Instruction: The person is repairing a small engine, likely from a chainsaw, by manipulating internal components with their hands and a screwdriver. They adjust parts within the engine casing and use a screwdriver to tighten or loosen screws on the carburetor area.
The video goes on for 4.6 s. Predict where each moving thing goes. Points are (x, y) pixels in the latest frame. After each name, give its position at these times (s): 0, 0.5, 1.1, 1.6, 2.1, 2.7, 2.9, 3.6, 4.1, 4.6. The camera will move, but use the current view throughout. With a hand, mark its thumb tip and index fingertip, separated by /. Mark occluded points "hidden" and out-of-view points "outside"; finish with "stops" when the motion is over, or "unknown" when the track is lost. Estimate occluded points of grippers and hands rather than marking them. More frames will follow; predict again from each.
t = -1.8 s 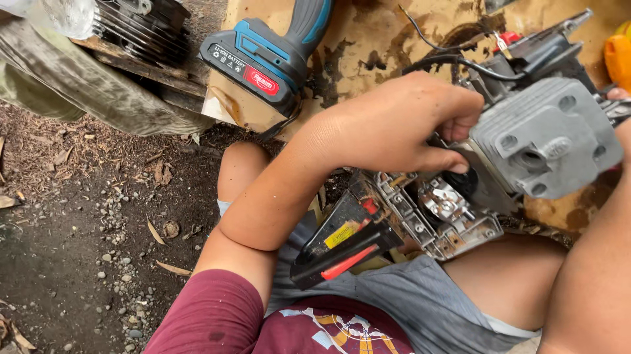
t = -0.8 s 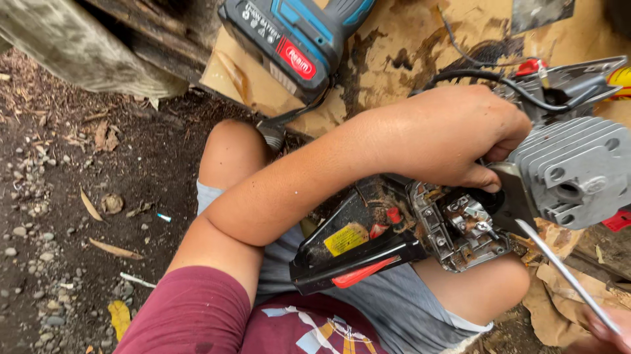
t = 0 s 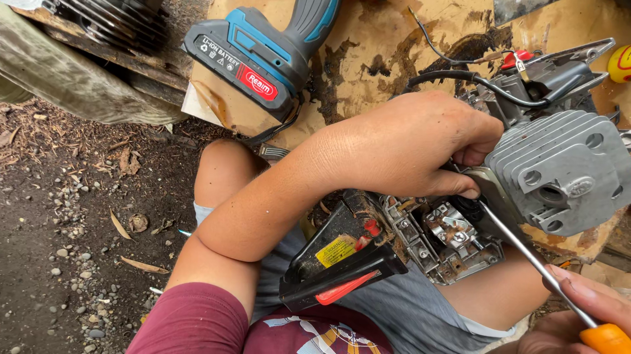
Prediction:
small chainsaw engine with black handle: (478, 184) (476, 184) (472, 178) (479, 170) (475, 166) (473, 173) (474, 172) (474, 181) (423, 175) (423, 172)
orange-handled flathead screwdriver: (574, 307) (588, 292) (608, 265) (625, 269) (630, 284) outside outside outside (581, 223) (585, 257)
left hand: (468, 196)/(458, 160) (472, 196)/(463, 162) (461, 174)/(475, 153) (463, 162)/(485, 138) (463, 156)/(485, 129) (462, 164)/(483, 138) (458, 168)/(475, 140) (474, 164)/(487, 138) (410, 161)/(406, 165) (428, 191)/(411, 189)
right hand: (592, 345)/(569, 294) (608, 309)/(594, 287) (603, 298)/(603, 264) (603, 305)/(610, 258) (628, 320)/(622, 267) outside outside (629, 263)/(614, 220) (583, 228)/(569, 192) (571, 259)/(568, 222)

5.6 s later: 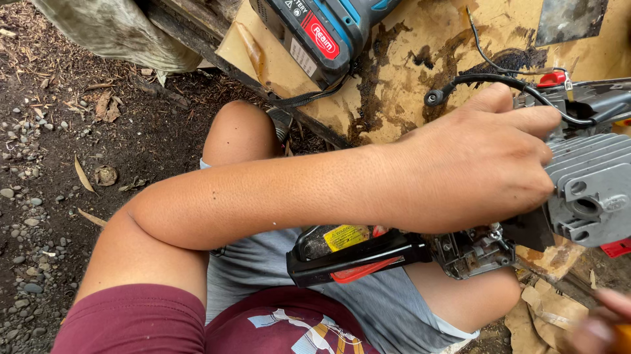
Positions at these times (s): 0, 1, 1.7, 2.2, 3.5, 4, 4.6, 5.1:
small chainsaw engine with black handle: (513, 206) (502, 193) (483, 201) (481, 199) (465, 193) (462, 196) (465, 213) (462, 208)
orange-handled flathead screwdriver: hidden (481, 281) (450, 294) (447, 285) (437, 277) (437, 279) (447, 290) (433, 287)
left hand: (513, 203)/(501, 198) (474, 211)/(478, 199) (473, 215)/(501, 198) (472, 216)/(498, 199) (456, 201)/(505, 156) (453, 204)/(483, 175) (457, 197)/(486, 181) (447, 211)/(459, 189)
right hand: (506, 269)/(534, 222) (469, 275)/(504, 224) (445, 292)/(474, 239) (447, 285)/(471, 234) (437, 272)/(464, 228) (439, 269)/(466, 230) (438, 278)/(477, 243) (425, 280)/(465, 237)

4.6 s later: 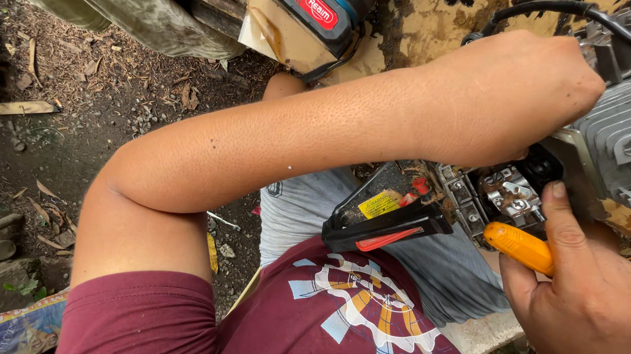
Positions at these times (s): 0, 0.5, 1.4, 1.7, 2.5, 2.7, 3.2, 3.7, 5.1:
small chainsaw engine with black handle: (537, 152) (535, 147) (536, 157) (537, 156) (520, 151) (523, 157) (532, 166) (521, 159) (533, 154)
orange-handled flathead screwdriver: (521, 248) (506, 246) (513, 253) (512, 255) (492, 245) (499, 255) (514, 272) hidden (609, 240)
left hand: (525, 133)/(560, 104) (507, 151)/(520, 122) (535, 133)/(549, 116) (531, 138)/(550, 120) (501, 140)/(509, 127) (517, 137)/(522, 126) (524, 147)/(529, 133) (511, 140)/(543, 111) (525, 146)/(557, 114)
right hand: (512, 236)/(558, 187) (498, 241)/(547, 184) (503, 240)/(548, 188) (504, 239)/(550, 184) (487, 246)/(527, 188) (490, 248)/(528, 193) (494, 248)/(537, 212) (529, 236)/(576, 235) (531, 209)/(559, 242)

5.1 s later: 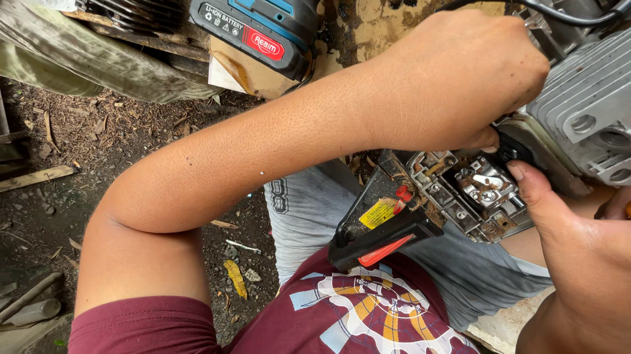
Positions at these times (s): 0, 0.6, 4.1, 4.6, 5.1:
small chainsaw engine with black handle: (508, 138) (507, 136) (572, 148) stops
orange-handled flathead screwdriver: (627, 210) (624, 211) hidden hidden outside
left hand: (487, 136)/(506, 98) (493, 145)/(518, 90) (550, 150)/(535, 106) (551, 149)/(532, 106) (550, 146)/(538, 100)

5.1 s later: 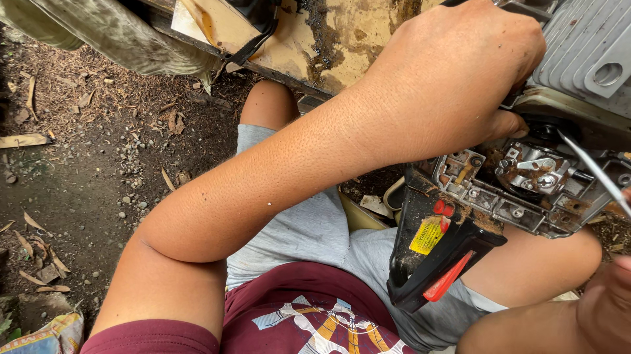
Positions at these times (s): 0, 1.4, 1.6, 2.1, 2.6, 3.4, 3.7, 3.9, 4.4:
small chainsaw engine with black handle: (537, 123) (537, 124) (536, 127) (534, 125) (529, 125) (527, 126) (532, 130) (528, 128) (509, 130)
orange-handled flathead screwdriver: (606, 182) (602, 186) (594, 269) (621, 185) (618, 241) (603, 188) (615, 167) outside outside
left hand: (514, 123)/(508, 73) (514, 128)/(503, 87) (512, 129)/(502, 88) (510, 132)/(502, 90) (509, 133)/(501, 87) (505, 122)/(501, 82) (511, 124)/(506, 80) (509, 124)/(508, 74) (521, 66)/(538, 36)
right hand: (603, 277)/(600, 234) (600, 241)/(607, 222) (578, 249)/(589, 231) outside/(623, 203) (611, 250)/(603, 233) (611, 216)/(606, 209) outside/(625, 177) (599, 217)/(610, 201) outside

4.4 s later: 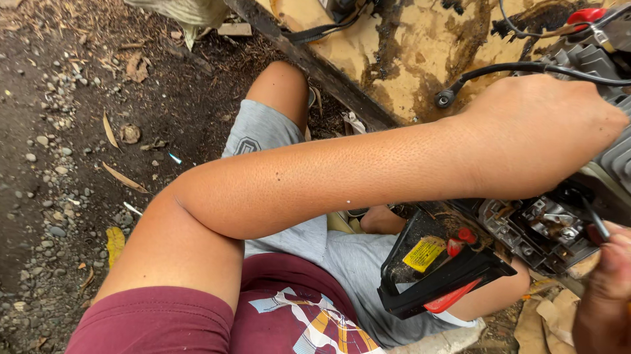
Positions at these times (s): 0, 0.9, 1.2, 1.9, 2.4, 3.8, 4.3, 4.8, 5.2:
small chainsaw engine with black handle: (552, 187) (561, 181) (559, 174) (579, 173) (585, 166) (557, 176) (543, 178) (547, 181) (571, 178)
orange-handled flathead screwdriver: (602, 231) (612, 259) (630, 256) (607, 287) (620, 278) (599, 285) (575, 249) (563, 271) (550, 292)
left hand: (580, 143)/(602, 126) (563, 152)/(575, 138) (543, 178)/(563, 135) (543, 181)/(539, 151) (547, 177)/(543, 148) (531, 179)/(537, 148) (528, 179)/(540, 146) (531, 180)/(533, 153) (556, 298)/(544, 243)
right hand: (609, 259)/(594, 243) (608, 261)/(608, 253) (621, 272)/(614, 264) (584, 271)/(581, 245) (588, 250)/(590, 239) (569, 253)/(576, 241) (606, 283)/(589, 269) unknown

